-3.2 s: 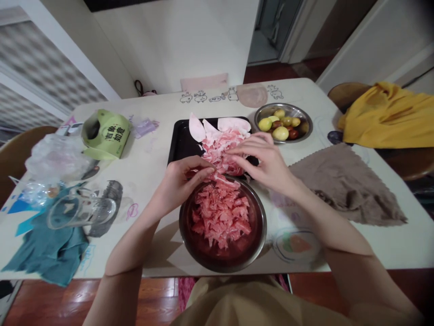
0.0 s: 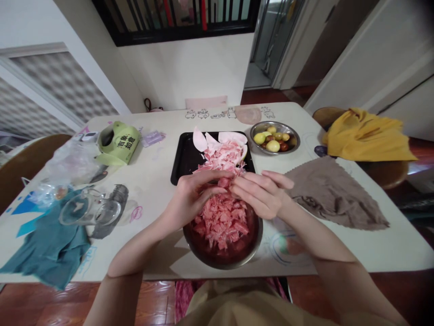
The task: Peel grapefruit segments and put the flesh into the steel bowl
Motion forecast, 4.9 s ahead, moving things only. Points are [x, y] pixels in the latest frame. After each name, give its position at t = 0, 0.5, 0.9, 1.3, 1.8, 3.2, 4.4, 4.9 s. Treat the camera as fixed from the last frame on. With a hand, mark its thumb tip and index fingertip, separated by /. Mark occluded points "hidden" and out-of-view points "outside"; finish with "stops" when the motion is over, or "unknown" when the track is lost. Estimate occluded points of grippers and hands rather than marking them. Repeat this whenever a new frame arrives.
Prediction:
pink grapefruit segment: [224, 183] [224, 180] [226, 182] [229, 185] [216, 172] [217, 175] [224, 184] [219, 186]
left hand: [227, 191]/[233, 175] [225, 188]/[231, 171] [225, 190]/[231, 174] [220, 188]/[233, 179] [222, 179]/[219, 161] [227, 184]/[225, 169] [219, 190]/[229, 181] [222, 188]/[224, 182]
right hand: [233, 190]/[230, 187] [231, 182]/[231, 181] [239, 191]/[229, 186] [240, 178]/[239, 180] [250, 143]/[246, 148] [231, 174]/[229, 172] [235, 182]/[232, 182] [233, 183]/[231, 182]

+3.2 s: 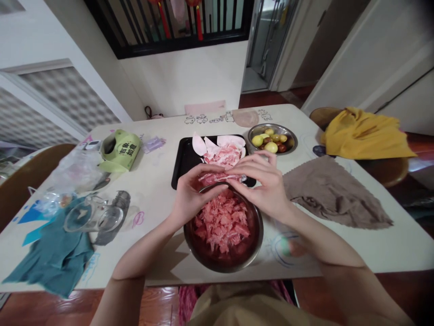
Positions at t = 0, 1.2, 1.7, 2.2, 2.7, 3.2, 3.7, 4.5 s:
pink grapefruit segment: [214, 178] [221, 187] [216, 189] [205, 179] [210, 186] [212, 193] [210, 197] [209, 191]
left hand: [225, 187]/[223, 172] [217, 193]/[225, 184] [220, 191]/[221, 185] [216, 183]/[211, 172] [223, 193]/[221, 178] [222, 198]/[224, 182] [222, 201]/[224, 186] [218, 202]/[221, 188]
right hand: [228, 177]/[226, 175] [232, 184]/[229, 185] [230, 186]/[228, 185] [231, 180]/[230, 181] [228, 185]/[228, 185] [232, 185]/[231, 187] [231, 191]/[229, 192] [234, 183]/[229, 185]

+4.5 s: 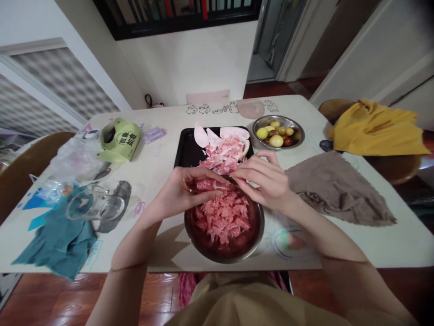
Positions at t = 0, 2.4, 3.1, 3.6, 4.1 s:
pink grapefruit segment: [211, 184] [227, 179] [226, 181] [227, 185] [229, 189]
left hand: [221, 195]/[224, 181] [222, 200]/[231, 205] [224, 210]/[230, 217] unknown
right hand: [238, 176]/[232, 178] [238, 190]/[232, 189] [233, 197]/[227, 194] unknown

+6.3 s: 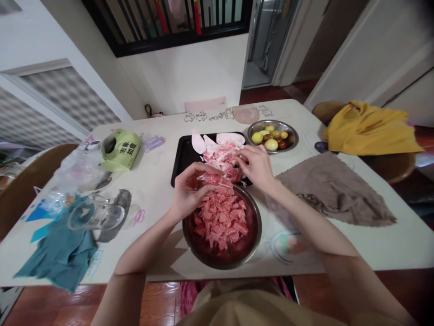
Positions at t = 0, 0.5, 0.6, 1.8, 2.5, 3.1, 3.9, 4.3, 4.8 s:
left hand: [221, 187]/[214, 175] [219, 184]/[212, 175] [219, 183]/[212, 173] [225, 192]/[214, 166] [227, 196]/[227, 177] [222, 193]/[226, 177] [218, 191]/[222, 178] [213, 179]/[215, 174] [211, 176]/[217, 172]
right hand: [236, 157]/[234, 160] [236, 160]/[232, 163] [236, 160]/[232, 162] [230, 182]/[228, 185] [231, 180]/[230, 186] [232, 186]/[232, 190] [229, 189]/[228, 191] [226, 193]/[227, 196] [242, 154]/[242, 157]

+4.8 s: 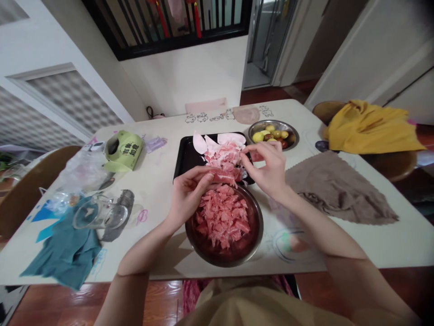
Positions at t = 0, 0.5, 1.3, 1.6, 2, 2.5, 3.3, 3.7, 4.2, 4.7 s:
left hand: [213, 175]/[219, 171] [225, 187]/[230, 178] [220, 188]/[221, 177] [224, 193]/[224, 174] [224, 192]/[224, 173] [228, 206]/[236, 183] [218, 181]/[223, 168] [216, 188]/[228, 186] [216, 216]/[220, 222] [211, 182]/[211, 178]
right hand: [243, 154]/[243, 156] [239, 155]/[234, 154] [237, 179]/[235, 180] [240, 174]/[239, 178] [246, 163]/[245, 168] [244, 161]/[243, 166] unknown

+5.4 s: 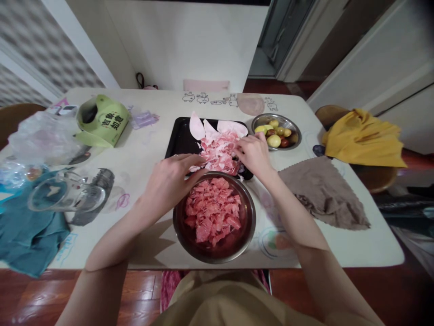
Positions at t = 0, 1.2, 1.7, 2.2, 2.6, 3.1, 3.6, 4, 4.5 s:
small grapefruit piece with membrane: hidden [223, 171] [223, 168] [231, 168] [228, 173] [228, 177] [225, 180] [225, 184] [227, 190]
left hand: [205, 169]/[204, 164] [224, 180]/[221, 164] [215, 173]/[216, 173] [217, 179]/[222, 176] [220, 184]/[226, 178] [222, 184]/[228, 182] [215, 181]/[224, 181] [221, 188]/[229, 189] [223, 197]/[229, 201]
right hand: [234, 147]/[233, 151] [229, 172]/[222, 150] [237, 173]/[231, 160] [242, 174]/[238, 167] [236, 176]/[240, 179] [234, 176]/[234, 176] [235, 188]/[228, 190] [230, 193]/[225, 189] [225, 196]/[226, 191]

